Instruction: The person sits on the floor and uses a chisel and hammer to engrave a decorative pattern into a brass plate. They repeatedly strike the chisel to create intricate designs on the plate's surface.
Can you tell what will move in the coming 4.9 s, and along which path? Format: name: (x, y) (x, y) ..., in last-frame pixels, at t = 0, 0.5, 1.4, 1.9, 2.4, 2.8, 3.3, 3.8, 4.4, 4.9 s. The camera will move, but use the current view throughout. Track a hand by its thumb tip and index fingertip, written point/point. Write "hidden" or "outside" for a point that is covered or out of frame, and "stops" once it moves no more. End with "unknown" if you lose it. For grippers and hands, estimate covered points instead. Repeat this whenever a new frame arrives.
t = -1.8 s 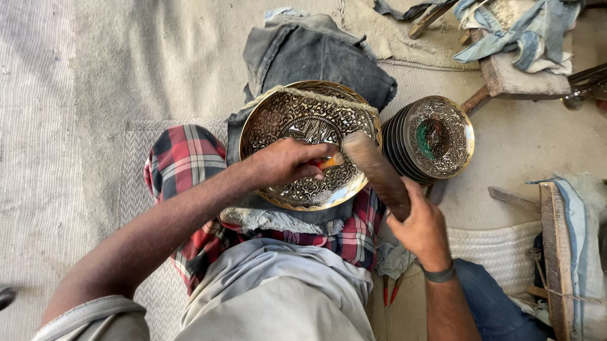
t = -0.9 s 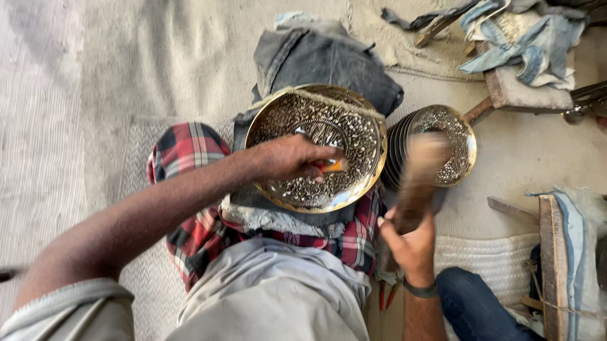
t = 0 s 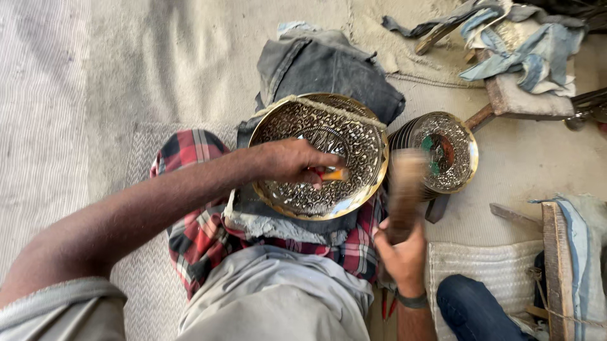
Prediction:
orange-handled chisel: (331, 175) (330, 175) (319, 141) (336, 160) (340, 165) (337, 166) (336, 168) (334, 170) (334, 173) (331, 176)
wooden mallet stick: (404, 199) (372, 200) (403, 158) (420, 132) (462, 164) (453, 181) (431, 185) (393, 187) (405, 193) (373, 197)
left hand: (322, 185)/(347, 166) (320, 185)/(344, 169) (314, 149)/(320, 127) (333, 177)/(338, 147) (334, 181)/(345, 155) (334, 182)/(344, 156) (332, 185)/(343, 158) (330, 183)/(345, 159) (326, 188)/(342, 164) (324, 190)/(344, 166)
right hand: (374, 224)/(389, 210) (376, 231)/(396, 205) (366, 184)/(407, 155) (381, 166)/(407, 137) (411, 197)/(433, 165) (410, 209)/(430, 190) (402, 213)/(418, 187) (397, 221)/(413, 188) (387, 223)/(403, 204) (384, 229)/(402, 203)

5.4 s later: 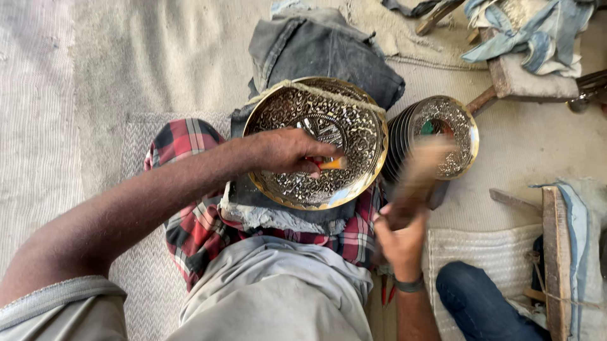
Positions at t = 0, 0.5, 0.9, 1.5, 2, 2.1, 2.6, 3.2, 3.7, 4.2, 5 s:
orange-handled chisel: (330, 164) (330, 165) (326, 167) (322, 130) (331, 157) (333, 157) (331, 158) (330, 163) (334, 164) (332, 164) (321, 133)
wooden mallet stick: (413, 191) (431, 210) (371, 194) (388, 156) (417, 132) (420, 151) (391, 168) (380, 181) (395, 181) (441, 200) (401, 193)
left hand: (320, 181)/(343, 159) (319, 180)/(341, 163) (316, 176)/(341, 160) (313, 141)/(324, 115) (328, 174)/(336, 145) (330, 174)/(339, 146) (329, 175)/(337, 148) (329, 178)/(340, 153) (326, 179)/(343, 155) (324, 181)/(342, 158) (320, 148)/(330, 133)
right hand: (375, 218)/(396, 195) (381, 222)/(407, 203) (373, 223)/(393, 203) (358, 192)/(391, 168) (373, 162)/(400, 135) (382, 177)/(408, 152) (405, 208)/(419, 169) (397, 209)/(417, 178) (385, 216)/(406, 186) (387, 216)/(410, 196) (382, 222)/(405, 203)

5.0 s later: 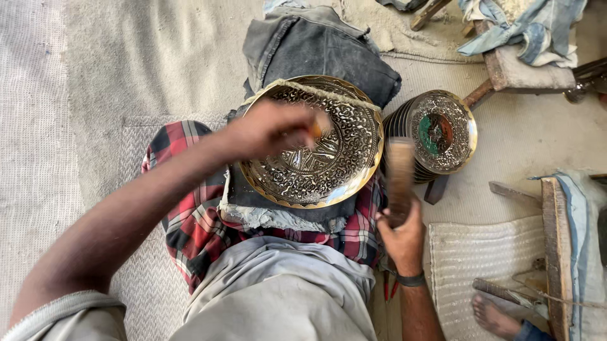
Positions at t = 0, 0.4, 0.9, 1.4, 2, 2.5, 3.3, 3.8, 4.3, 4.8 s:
orange-handled chisel: (316, 128) (180, 64) (221, 88) (223, 94) (227, 100) (235, 101) (238, 100) (233, 92) (296, 67) (330, 9)
engraved brass plate: (311, 142) (311, 142) (327, 145) (358, 176) (484, 58) (399, 83) stops
engraved brass plate: (440, 132) (440, 132) (440, 132) (440, 132) (440, 132) (440, 132) (472, 143) (361, 187) (357, 129) (327, 143)
braided rope: (318, 92) (318, 92) (318, 92) (318, 92) (318, 92) (318, 92) (318, 92) (318, 92) (331, 90) (344, 89)
left hand: (315, 143)/(325, 127) (199, 69)/(178, 49) (229, 102)/(219, 86) (230, 108)/(220, 90) (232, 113)/(224, 97) (215, 126)/(230, 96) (228, 120)/(237, 96) (236, 108)/(230, 91) (289, 87)/(293, 62) (331, 36)/(321, 29)
right hand: (381, 214)/(404, 194) (386, 225)/(387, 216) (377, 143)/(383, 160) (406, 202)/(415, 187) (464, 95)/(480, 90) (382, 111)/(381, 106) (495, 166)/(502, 159) (444, 196)/(457, 187) (405, 152)/(409, 149) (387, 132)/(386, 114)

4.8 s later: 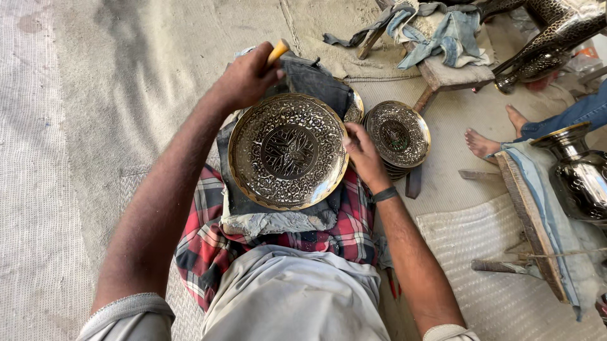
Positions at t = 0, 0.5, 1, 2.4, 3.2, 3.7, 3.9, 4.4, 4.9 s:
orange-handled chisel: (276, 53) (269, 92) (239, 113) (190, 148) (188, 148) (170, 140) (157, 139) (198, 159) (306, 151)
engraved brass plate: (288, 152) (278, 144) stops
small pale blue rag: (383, 252) (383, 252) (388, 249) (280, 132) (261, 199) (310, 187) (389, 206) (385, 236) (385, 236)
braided rope: (302, 112) (309, 106) (285, 111) stops
left hand: (281, 73)/(272, 69) (276, 102)/(272, 91) (252, 127)/(248, 103) (196, 151)/(188, 149) (193, 150)/(186, 148) (181, 148)/(174, 140) (166, 148)/(164, 137) (221, 170)/(207, 148) (307, 170)/(311, 141)
right hand: (345, 142)/(342, 128) (350, 128)/(351, 119) (372, 264)/(382, 245) (288, 151)/(284, 137) (278, 210)/(265, 205) (335, 210)/(328, 195) (394, 231)/(396, 212) (361, 258)/(361, 248) (379, 256)/(393, 237)

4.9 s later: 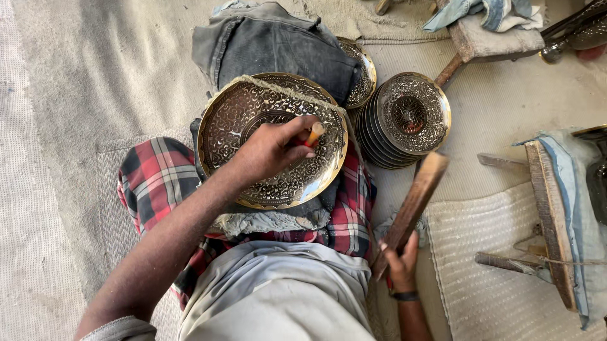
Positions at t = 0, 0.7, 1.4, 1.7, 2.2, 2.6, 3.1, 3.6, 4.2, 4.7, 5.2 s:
wooden mallet stick: (411, 214) (453, 136) (425, 137) (470, 132) (477, 126) (382, 145) (380, 148) (374, 154) (432, 149) (416, 151) (380, 157)
left hand: (312, 158)/(318, 124) (316, 160)/(322, 127) (316, 161)/(325, 128) (318, 161)/(326, 130) (315, 157)/(329, 125) (315, 155)/(328, 126) (317, 158)/(324, 130) (315, 159)/(328, 128) (314, 160)/(329, 131) stops
right hand: (388, 245)/(404, 225) (391, 173)/(408, 152) (405, 170)/(422, 145) (402, 171)/(415, 153) (405, 173)/(422, 141) (396, 176)/(412, 150) (397, 174)/(408, 155) (394, 180)/(409, 156) (391, 181)/(407, 158) (384, 188)/(402, 164) (384, 187)/(399, 166)

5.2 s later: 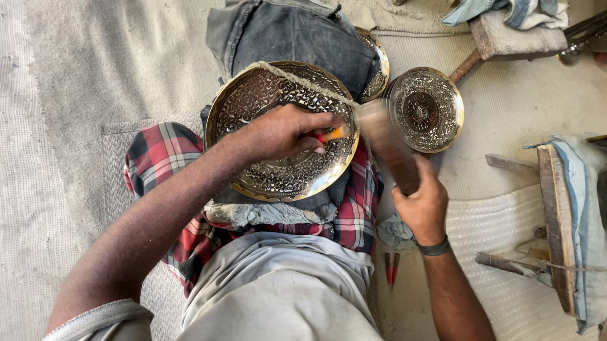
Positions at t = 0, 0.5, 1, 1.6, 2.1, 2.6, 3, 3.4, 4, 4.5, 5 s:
orange-handled chisel: (332, 134) (332, 134) (330, 138) (333, 141) (332, 140) (333, 143) (332, 145) (333, 146) (332, 150) (326, 138) (320, 143)
wooden mallet stick: (392, 150) (421, 151) (382, 160) (383, 165) (428, 163) (384, 165) (383, 166) (395, 167) (378, 174) (390, 176) (387, 165)
left hand: (325, 150)/(342, 123) (324, 150)/(345, 123) (324, 151)/(346, 125) (323, 155)/(348, 127) (324, 155)/(350, 129) (321, 156)/(350, 133) (320, 157)/(351, 136) (319, 159)/(350, 139) (315, 158)/(347, 143) (318, 153)/(342, 131) (314, 160)/(330, 128)
right hand: (394, 180)/(411, 160) (390, 182)/(408, 162) (389, 186)/(407, 164) (385, 192)/(404, 172) (383, 194)/(402, 173) (381, 196)/(405, 173) (382, 196)/(404, 173) (383, 196)/(405, 177) (385, 197)/(404, 178) (374, 205)/(394, 188) (379, 199)/(396, 178)

